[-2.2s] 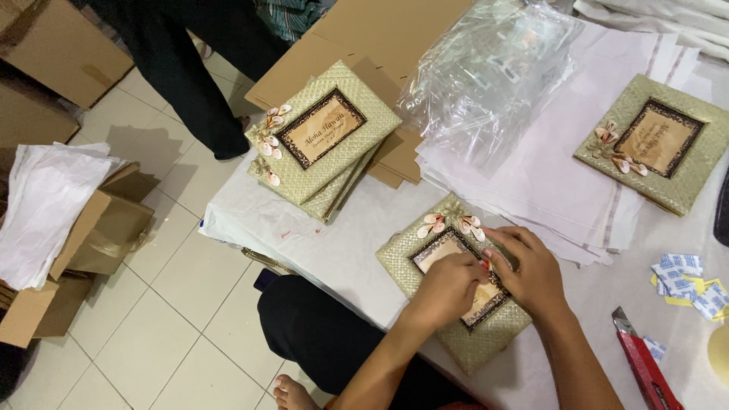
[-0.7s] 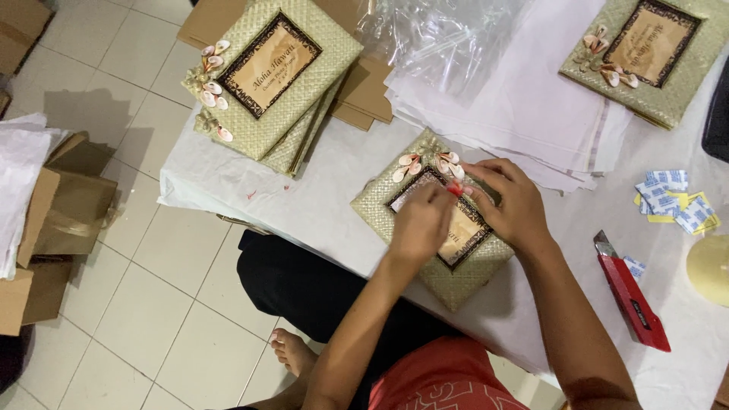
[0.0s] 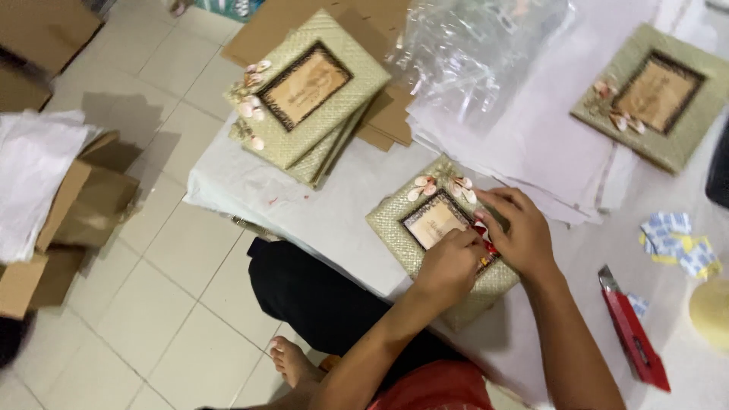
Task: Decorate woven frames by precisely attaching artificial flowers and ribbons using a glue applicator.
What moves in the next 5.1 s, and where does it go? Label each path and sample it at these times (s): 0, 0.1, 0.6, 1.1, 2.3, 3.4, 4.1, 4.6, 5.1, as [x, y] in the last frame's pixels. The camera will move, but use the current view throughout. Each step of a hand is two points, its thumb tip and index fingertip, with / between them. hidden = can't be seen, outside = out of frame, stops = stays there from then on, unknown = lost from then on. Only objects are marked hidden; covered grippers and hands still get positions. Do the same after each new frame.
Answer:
colorful floral cloth: [483, 241] [478, 236] [436, 196] [466, 215] [466, 241] [434, 197] [471, 234] [413, 204] [418, 206]
left hand: [480, 261]/[481, 261] [471, 255]/[473, 254] [425, 216]/[430, 211] [454, 246]/[462, 237] [456, 252]/[462, 247] [430, 223]/[437, 218] [455, 248]/[461, 246] [401, 218]/[405, 214] [409, 226]/[411, 216]

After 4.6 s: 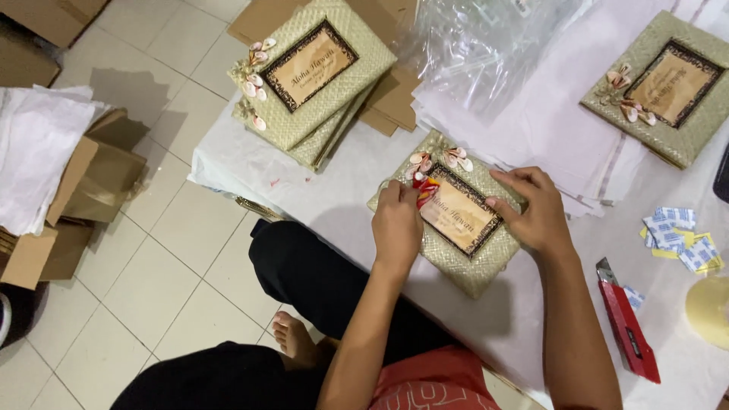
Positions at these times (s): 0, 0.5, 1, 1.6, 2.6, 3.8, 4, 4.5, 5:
colorful floral cloth: [425, 189] [429, 191] [497, 234] [427, 192] [482, 252] [393, 180] [403, 165] [427, 139] [394, 172]
left hand: [412, 204]/[415, 200] [419, 212]/[422, 202] [483, 251]/[485, 239] [413, 203]/[413, 202] [461, 253]/[473, 253] [382, 192]/[388, 180] [390, 176]/[398, 166] [418, 143]/[428, 131] [384, 182]/[396, 172]

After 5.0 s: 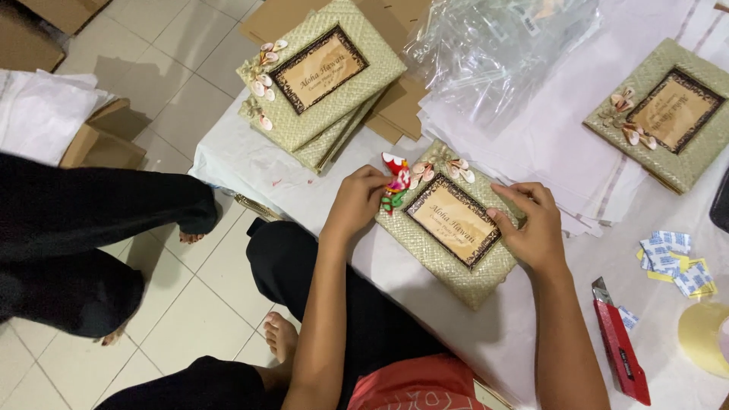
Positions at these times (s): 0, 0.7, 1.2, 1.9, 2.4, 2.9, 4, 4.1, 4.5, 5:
woven photo frame with shell flowers: [454, 220] [454, 220] [454, 220] [454, 220] [454, 220] [454, 220] [450, 221] [449, 223] [448, 231] [411, 127]
colorful floral cloth: [395, 182] [373, 213] [413, 250] [477, 299] [482, 300] [445, 250] [370, 186] [372, 192] [365, 216] [313, 172]
left hand: [385, 191]/[397, 182] [368, 230]/[374, 219] [403, 261]/[411, 255] [470, 301]/[468, 297] [469, 297]/[472, 290] [437, 258]/[443, 251] [370, 207]/[377, 193] [376, 200]/[380, 194] [382, 203]/[385, 220] [326, 151]/[334, 174]
right hand: [489, 213]/[494, 186] [488, 212]/[492, 186] [484, 210]/[490, 186] [488, 209]/[493, 185] [488, 208]/[493, 185] [488, 211]/[494, 187] [487, 207]/[493, 188] [486, 208]/[492, 190] [486, 209]/[499, 185] [544, 193]/[547, 176]

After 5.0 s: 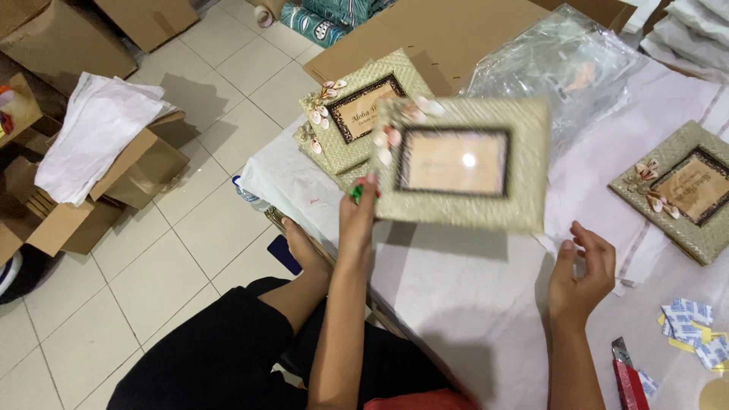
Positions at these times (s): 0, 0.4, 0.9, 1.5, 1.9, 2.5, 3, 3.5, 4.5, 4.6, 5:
woven photo frame with shell flowers: [456, 162] [381, 95] [380, 109] stops
woven photo frame with shell flowers: [690, 187] [690, 187] [690, 187] [690, 187] [690, 187] [690, 187] [704, 204] [576, 235] [486, 265] [486, 265] [499, 266]
colorful floral cloth: [357, 191] [328, 147] [329, 147] [575, 268] [508, 260] [467, 283] [492, 323] [544, 307] [599, 333] [566, 307] [526, 293]
left hand: [372, 174]/[375, 196] [336, 128]/[319, 136] [334, 151]/[327, 142] [589, 272]/[579, 222] [711, 258]/[724, 235] [709, 274]/outside [716, 274]/outside [533, 270]/[545, 270] [400, 281]/[423, 283] [403, 279]/[422, 283] [482, 304]/[493, 303]
right hand: [572, 241]/[576, 225] [561, 249]/[558, 231] [557, 251]/[552, 233] [562, 263]/[560, 241] [514, 254]/[505, 270] [493, 248]/[483, 258] [497, 267]/[493, 257] [575, 260]/[556, 251] [598, 287]/[567, 298] [595, 287]/[561, 271] [553, 279]/[546, 251]

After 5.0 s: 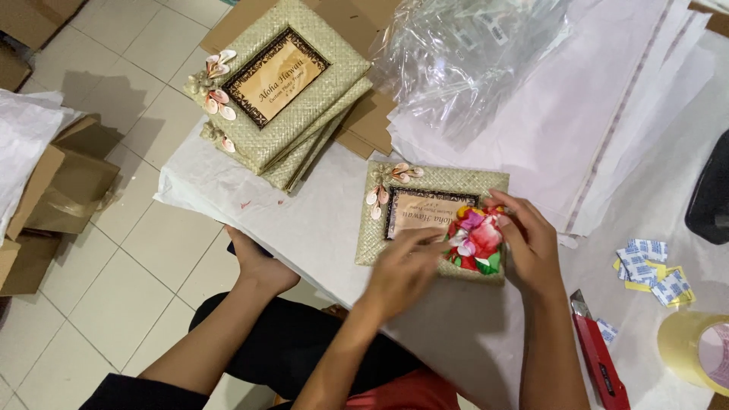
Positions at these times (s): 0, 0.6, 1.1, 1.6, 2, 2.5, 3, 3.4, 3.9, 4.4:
colorful floral cloth: [475, 239] [480, 223] [449, 213] [479, 221] [465, 218] [471, 222] [471, 231] [471, 226] [451, 224] [475, 220]
left hand: [435, 258]/[445, 255] [475, 243]/[483, 234] [453, 232]/[447, 221] [470, 233]/[474, 226] [462, 232]/[456, 226] [457, 224]/[465, 221] [461, 239]/[468, 233] [460, 229]/[468, 216] [442, 230]/[450, 218] [467, 232]/[477, 222]
right hand: [499, 220]/[490, 193] [507, 206]/[494, 196] [496, 214]/[495, 200] [496, 215]/[497, 200] [497, 213]/[499, 200] [500, 213]/[501, 200] [496, 215]/[498, 202] [494, 216]/[495, 198] [493, 216]/[488, 198] [487, 215]/[487, 202]

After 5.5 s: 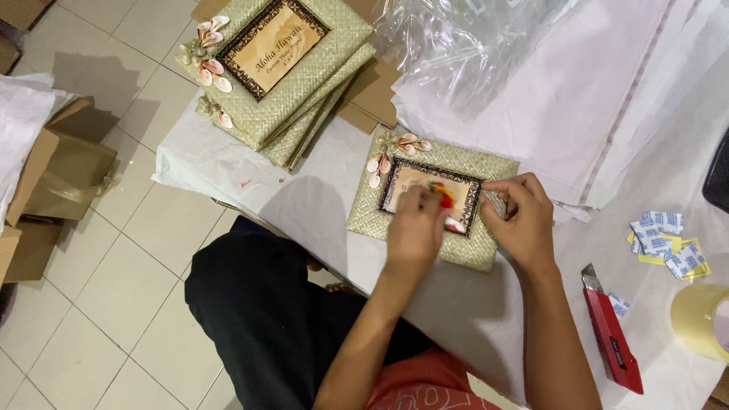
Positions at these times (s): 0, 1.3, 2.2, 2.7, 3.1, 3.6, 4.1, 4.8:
colorful floral cloth: [444, 204] [469, 201] [458, 190] [419, 184] [416, 188] [466, 199] [442, 194] [472, 211]
left hand: [445, 213]/[439, 199] [463, 219]/[470, 208] [470, 223]/[471, 202] [447, 208]/[430, 187] [445, 206]/[422, 184] [487, 239]/[482, 206] [440, 212]/[420, 184] [463, 240]/[475, 208]

